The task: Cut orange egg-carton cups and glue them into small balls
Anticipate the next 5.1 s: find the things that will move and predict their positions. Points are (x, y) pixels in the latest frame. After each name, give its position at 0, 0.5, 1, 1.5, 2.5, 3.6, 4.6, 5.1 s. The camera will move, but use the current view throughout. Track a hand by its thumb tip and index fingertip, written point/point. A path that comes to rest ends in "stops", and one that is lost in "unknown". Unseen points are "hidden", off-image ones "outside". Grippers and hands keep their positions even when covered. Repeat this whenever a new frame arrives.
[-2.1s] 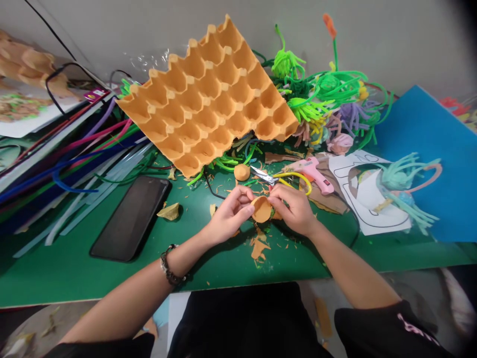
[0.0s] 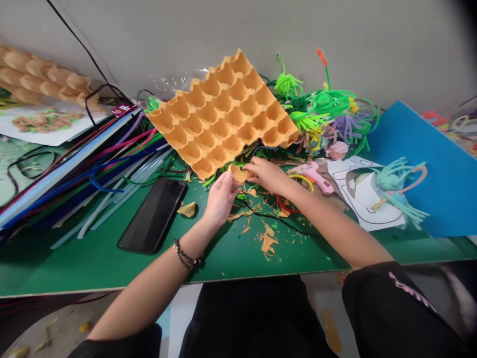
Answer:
orange egg-carton cup: (236, 175) (252, 183) (254, 186) (255, 186) (258, 188) (249, 181) (236, 178) (236, 178)
orange egg-carton cup: (248, 174) (263, 184) (265, 184) (267, 185) (269, 186) (272, 183) (247, 184) (246, 184)
red and yellow scissors: (297, 182) (297, 182) (297, 182) (297, 182) (297, 182) (297, 182) (279, 185) (276, 192)
left hand: (233, 170)/(236, 174) (259, 191)/(253, 177) (260, 192)/(257, 180) (261, 193)/(259, 182) (263, 200)/(263, 177) (255, 191)/(254, 169) (240, 179)/(255, 182) (245, 183)/(250, 186)
right hand: (250, 179)/(244, 173) (262, 194)/(258, 177) (265, 194)/(261, 179) (265, 196)/(262, 182) (264, 195)/(266, 180) (270, 196)/(271, 174) (292, 194)/(291, 187) (267, 201)/(279, 196)

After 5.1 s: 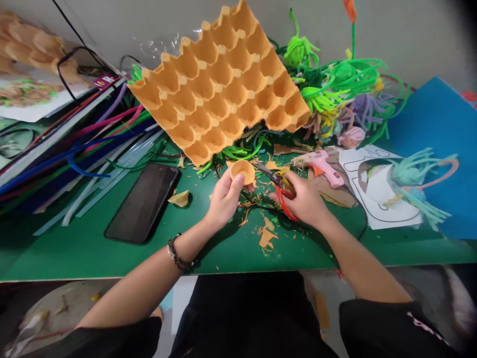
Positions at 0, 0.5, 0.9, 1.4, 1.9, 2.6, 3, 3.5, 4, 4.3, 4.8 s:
orange egg-carton cup: (242, 174) (249, 180) (250, 184) (249, 182) (248, 179) (251, 184) (248, 177) (252, 184) (248, 180) (249, 189) (247, 183)
red and yellow scissors: (279, 184) (276, 190) (279, 192) (277, 192) (278, 191) (279, 193) (283, 191) (283, 193) (285, 191) (277, 195) (281, 193)
left hand: (243, 172)/(249, 176) (253, 186)/(257, 177) (252, 187)/(257, 178) (252, 185)/(255, 181) (250, 178)/(255, 183) (246, 176)/(255, 184) (256, 182)/(252, 185) (262, 192)/(259, 188) (239, 173)/(247, 188) (234, 176)/(246, 199) (256, 184)/(254, 179)
right hand: (268, 193)/(281, 188) (264, 196)/(281, 193) (265, 200)/(282, 193) (261, 204)/(280, 195) (267, 197)/(282, 198) (267, 201)/(285, 200) (265, 201)/(282, 197) (267, 207)/(289, 200) (267, 200)/(289, 195) (261, 213)/(278, 198) (266, 202)/(285, 200)

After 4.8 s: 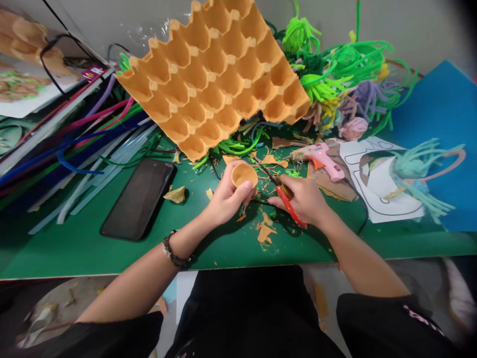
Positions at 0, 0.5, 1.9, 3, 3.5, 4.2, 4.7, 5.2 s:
orange egg-carton cup: (244, 177) (245, 180) (246, 179) (245, 190) (245, 192) (251, 181) (256, 190) (278, 171)
red and yellow scissors: (279, 187) (274, 190) (276, 190) (275, 196) (274, 197) (279, 172) (284, 167) (284, 167)
left hand: (253, 178)/(251, 174) (240, 178)/(252, 183) (252, 180)/(248, 188) (250, 187)/(243, 197) (248, 190)/(240, 199) (259, 186)/(255, 186) (257, 201)/(256, 201) (243, 166)/(232, 148)
right hand: (264, 197)/(284, 194) (259, 208)/(276, 191) (260, 199)/(279, 193) (261, 220)/(276, 199) (262, 214)/(281, 204) (280, 179)/(282, 161) (254, 206)/(252, 179) (274, 183)/(273, 160)

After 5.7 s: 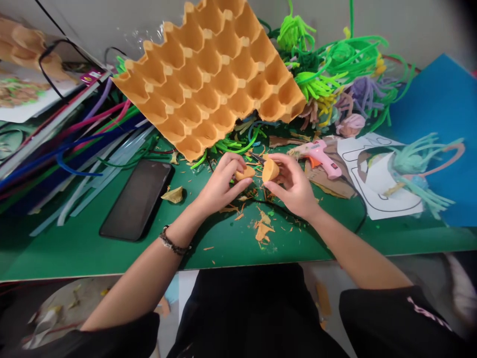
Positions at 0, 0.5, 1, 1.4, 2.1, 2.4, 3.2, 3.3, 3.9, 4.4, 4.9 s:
orange egg-carton cup: (270, 171) (263, 180) (264, 176) (263, 175) (260, 178) (259, 181) (256, 183) (257, 183) (261, 178) stops
left hand: (248, 178)/(243, 178) (258, 189)/(251, 163) (257, 188)/(262, 165) (259, 190)/(260, 164) (256, 185)/(260, 169) (254, 180)/(262, 179) (254, 185)/(260, 173) (255, 186)/(260, 171) (258, 191)/(263, 166) stops
right hand: (264, 183)/(266, 159) (257, 193)/(254, 168) (260, 190)/(257, 166) (261, 187)/(258, 163) (260, 189)/(253, 167) (256, 191)/(252, 171) (260, 191)/(250, 178) (258, 191)/(250, 178) (263, 186)/(260, 171) (264, 186)/(263, 171) (263, 186)/(264, 174)

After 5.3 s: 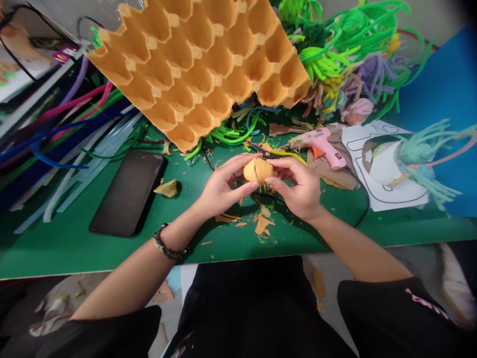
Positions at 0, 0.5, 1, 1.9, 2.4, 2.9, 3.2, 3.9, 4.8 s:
orange egg-carton cup: (250, 171) (249, 171) (249, 173) (249, 176) (249, 175) (253, 174) (241, 158) (247, 163) (252, 166)
orange egg-carton cup: (264, 171) (260, 171) (259, 173) (261, 179) (262, 178) (270, 170) (268, 182) (262, 189) (262, 189)
pink hot glue gun: (320, 142) (320, 142) (320, 142) (320, 142) (320, 142) (320, 142) (320, 142) (319, 142) (322, 126)
left hand: (261, 185)/(265, 157) (260, 186)/(263, 155) (256, 173)/(264, 172) (257, 179)/(264, 174) (260, 183)/(266, 169) (260, 182)/(267, 163) (243, 163)/(249, 143) (252, 170)/(254, 152) (250, 167)/(257, 158)
right hand: (263, 180)/(264, 167) (264, 181)/(261, 164) (263, 175)/(257, 162) (265, 177)/(257, 167) (260, 185)/(258, 170) (272, 174)/(265, 155) (270, 186)/(264, 171) (316, 155)/(331, 148) (310, 154)/(323, 130)

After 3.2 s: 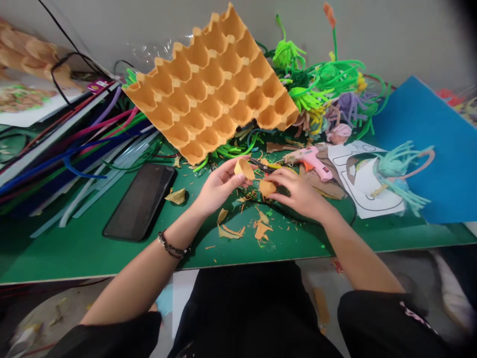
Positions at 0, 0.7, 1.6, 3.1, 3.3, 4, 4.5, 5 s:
orange egg-carton cup: (244, 170) (249, 174) (253, 176) (259, 184) stops
pink hot glue gun: (309, 158) (309, 158) (308, 145) (303, 151) stops
left hand: (246, 173)/(251, 158) (253, 179)/(255, 165) (252, 176)/(257, 170) (256, 188)/(264, 176) (256, 188)/(265, 176) (256, 189)/(263, 177) stops
right hand: (268, 194)/(263, 182) (307, 169)/(320, 163) (301, 168)/(310, 149) (303, 171)/(311, 149) stops

